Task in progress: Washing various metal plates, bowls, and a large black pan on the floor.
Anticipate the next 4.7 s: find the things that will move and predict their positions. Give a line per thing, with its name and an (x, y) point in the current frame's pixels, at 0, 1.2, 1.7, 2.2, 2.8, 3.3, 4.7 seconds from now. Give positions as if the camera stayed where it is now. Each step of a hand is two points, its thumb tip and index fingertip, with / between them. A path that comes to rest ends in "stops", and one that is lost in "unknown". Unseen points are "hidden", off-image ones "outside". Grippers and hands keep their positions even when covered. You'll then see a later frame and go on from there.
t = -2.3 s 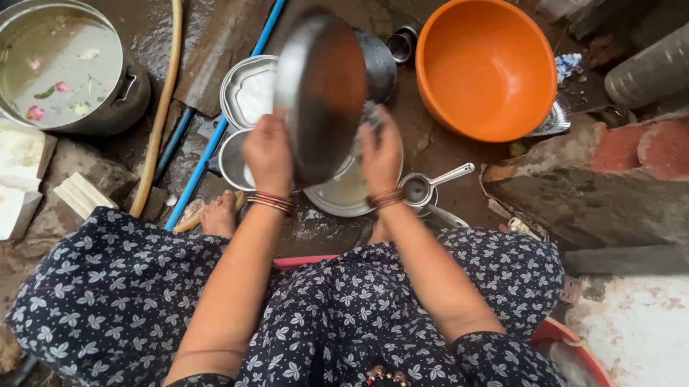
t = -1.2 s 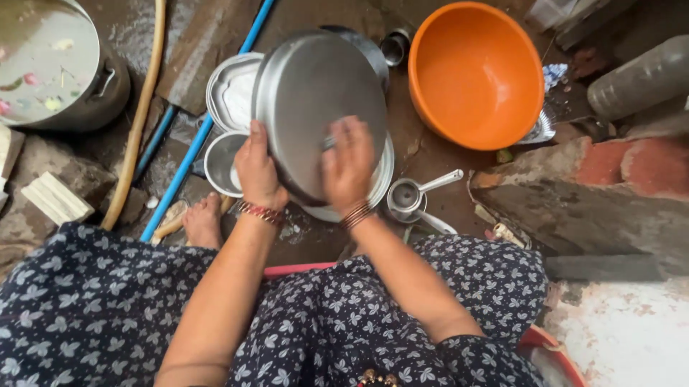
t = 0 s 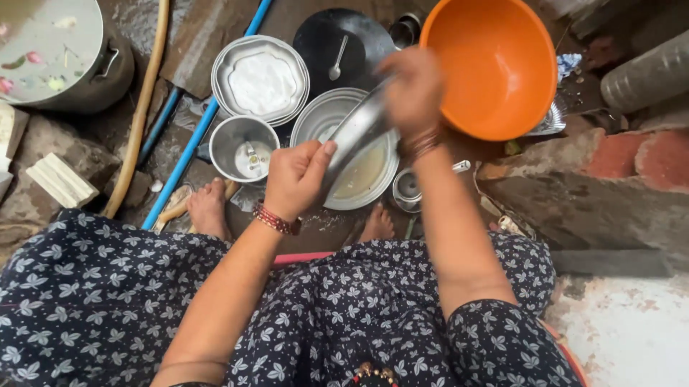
deep round steel plate: (355, 134) (254, 90) (266, 74) (247, 68) (224, 80) stops
steel tea strainer: (409, 185) (409, 185) (414, 169) (420, 155) (420, 158) (371, 146) (314, 205)
steel wool scrubber with green pad: hidden hidden (409, 195) (404, 181) (387, 188) (368, 197) hidden
left hand: (331, 149)/(317, 173) (317, 78)/(309, 79) (297, 109)/(297, 107) (292, 118)/(288, 99) (318, 110)/(318, 91) (344, 126)/(353, 140) (311, 150)/(303, 164)
right hand: (400, 82)/(389, 74) (417, 186)/(429, 194) (398, 189)/(415, 197) (392, 185)/(408, 180) (397, 181)/(406, 181) (386, 164)/(383, 158) (323, 162)/(319, 160)

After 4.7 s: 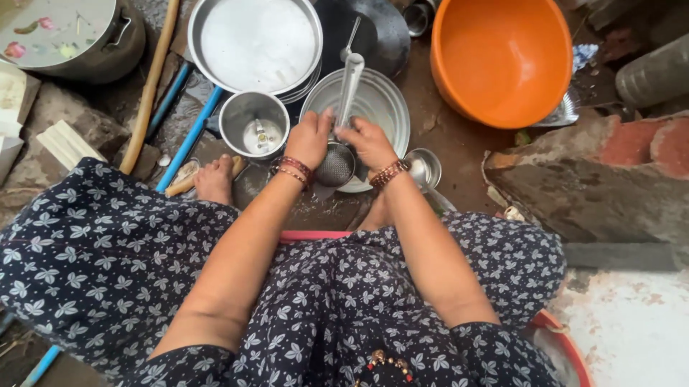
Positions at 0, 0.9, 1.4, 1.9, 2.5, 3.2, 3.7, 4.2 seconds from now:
steel tea strainer: (335, 161) (298, 150) (242, 77) (257, 59) (228, 23) outside stops
steel ladle: (428, 185) (428, 185) (428, 185) (427, 140) (308, 94) (301, 72) (344, 91) (378, 107)
steel wool scrubber with green pad: hidden (409, 131) hidden hidden (360, 134) (333, 143) (358, 139) (380, 136)
left hand: (330, 111)/(321, 127) (317, 106)/(309, 109) (261, 52)/(256, 30) (273, 41)/(264, 27) (277, 21)/(264, 34) (290, 82)/(281, 61) (347, 126)/(343, 128) (354, 127)/(350, 146)
right hand: (343, 124)/(338, 122) (402, 134)/(412, 133) (416, 182)/(417, 178) (423, 154)/(431, 152) (346, 139)/(342, 121) (318, 148)/(320, 139) (345, 101)/(345, 97) (395, 87)/(386, 87)

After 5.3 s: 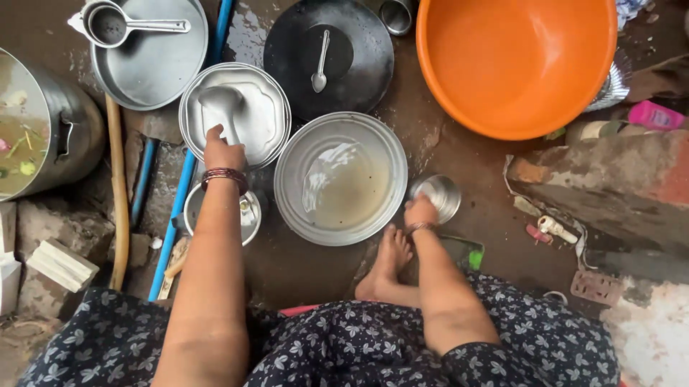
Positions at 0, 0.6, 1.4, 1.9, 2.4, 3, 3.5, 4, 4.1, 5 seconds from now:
steel ladle: (224, 110) (223, 146) stops
small steel bowl: (436, 198) (325, 168) (275, 208) (276, 201) (290, 212) (285, 239) (292, 223) (343, 239) (340, 252) (215, 136)
left hand: (238, 146)/(220, 126) (306, 178)/(312, 157) (242, 214)/(268, 200) (244, 217)/(259, 212) (263, 213)/(281, 207) (230, 207)/(270, 187) (258, 189)/(281, 196) (319, 222)/(326, 234) (325, 222)/(334, 219) (251, 142)/(239, 142)
right hand: (412, 200)/(419, 194) (317, 181)/(325, 174) (258, 244)/(264, 236) (253, 261)/(263, 222) (268, 260)/(276, 244) (309, 240)/(305, 226) (286, 248)/(280, 219) (342, 187)/(337, 183) (338, 199)/(334, 192) (408, 156)/(405, 171)

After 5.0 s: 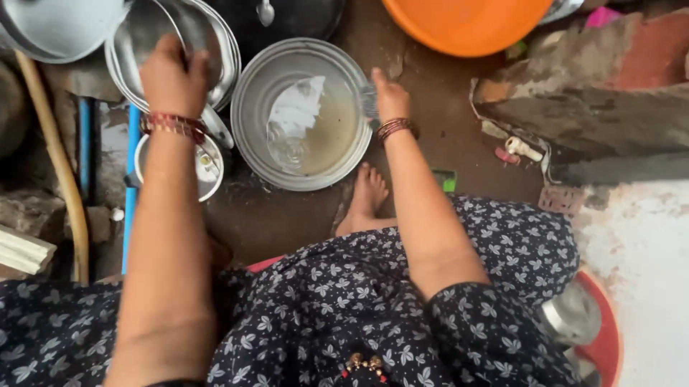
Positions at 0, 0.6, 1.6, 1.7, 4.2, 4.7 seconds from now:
small steel bowl: (159, 41) (110, 28) stops
wide ridged aluminium basin: (303, 114) (299, 87) (298, 60) (322, 44) (165, 82) (105, 109)
steel wool scrubber with green pad: (369, 102) hidden (324, 69) hidden (390, 169) (394, 67)
left hand: (203, 52)/(190, 53) (230, 72)/(230, 52) (249, 80)/(249, 72) (239, 80)/(238, 74) (68, 159)/(56, 137) (138, 185)/(88, 152)
right hand: (376, 72)/(375, 93) (299, 175)/(303, 158) (328, 83)/(319, 64) (339, 46)/(340, 25) (383, 179)/(391, 168) (406, 24)/(388, 32)

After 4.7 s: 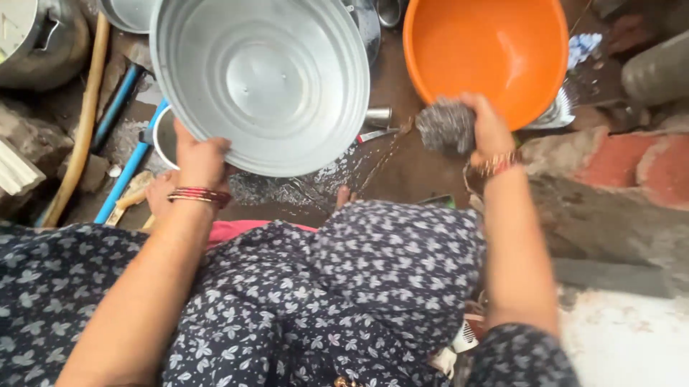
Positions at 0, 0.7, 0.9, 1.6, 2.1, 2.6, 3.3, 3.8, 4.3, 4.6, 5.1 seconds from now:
wide ridged aluminium basin: (261, 75) (287, 70) (291, 64) (319, 80) (312, 81) (293, 60) (294, 39) (289, 38) (277, 36) (289, 45) (281, 51)
steel wool scrubber with green pad: (446, 126) (286, 87) (303, 96) (271, 38) (307, 127) (268, 131) (334, 103) (330, 108) (321, 97) (306, 115) (318, 119)
left hand: (223, 144)/(199, 106) (224, 124)/(197, 70) (236, 128)/(207, 75) (253, 142)/(246, 93) (252, 140)/(239, 91) (239, 125)/(221, 69) (211, 101)/(198, 22) (215, 97)/(191, 25) (227, 105)/(212, 60) (233, 123)/(233, 89) (218, 124)/(213, 68)
right hand: (466, 98)/(449, 100) (286, 93)/(288, 85) (325, 124)/(305, 97) (290, 75)/(259, 46) (324, 139)/(297, 125) (277, 165)/(266, 130) (321, 130)/(321, 124) (318, 126)/(319, 123) (302, 114)/(305, 113) (299, 138)/(301, 133) (313, 131)/(314, 125)

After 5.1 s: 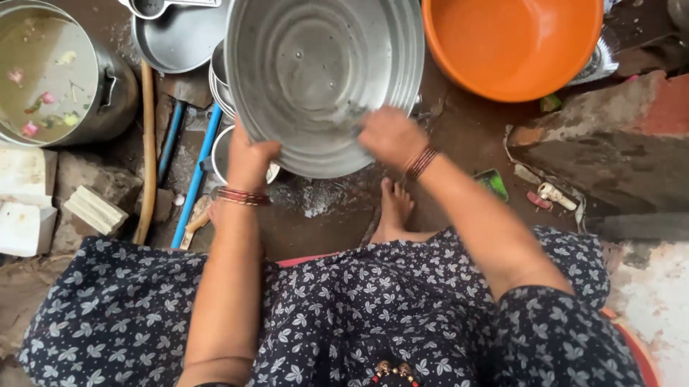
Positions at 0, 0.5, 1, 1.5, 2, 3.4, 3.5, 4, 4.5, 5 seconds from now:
wide ridged aluminium basin: (324, 67) (332, 57) (332, 60) (326, 57) (351, 91) (370, 153) (371, 169) (347, 132) (330, 139) (298, 131)
steel wool scrubber with green pad: (366, 125) (384, 97) (380, 106) (379, 101) (370, 77) hidden hidden (388, 58) (347, 85) (315, 107)
left hand: (277, 148)/(263, 96) (279, 143)/(277, 105) (272, 142)/(266, 102) (277, 143)/(261, 97) (307, 169)/(303, 137) (357, 174)/(347, 143) (357, 179)/(348, 162) (333, 131)/(321, 131) (314, 126)/(309, 144) (270, 112)/(264, 128)
right hand: (363, 137)/(362, 132) (375, 124)/(375, 120) (368, 136)/(372, 131) (363, 127)/(364, 122) (349, 129)/(352, 94) (399, 178)/(384, 155) (391, 180)/(379, 161) (375, 60)/(383, 43) (345, 73)/(346, 65) (310, 115)/(310, 89)

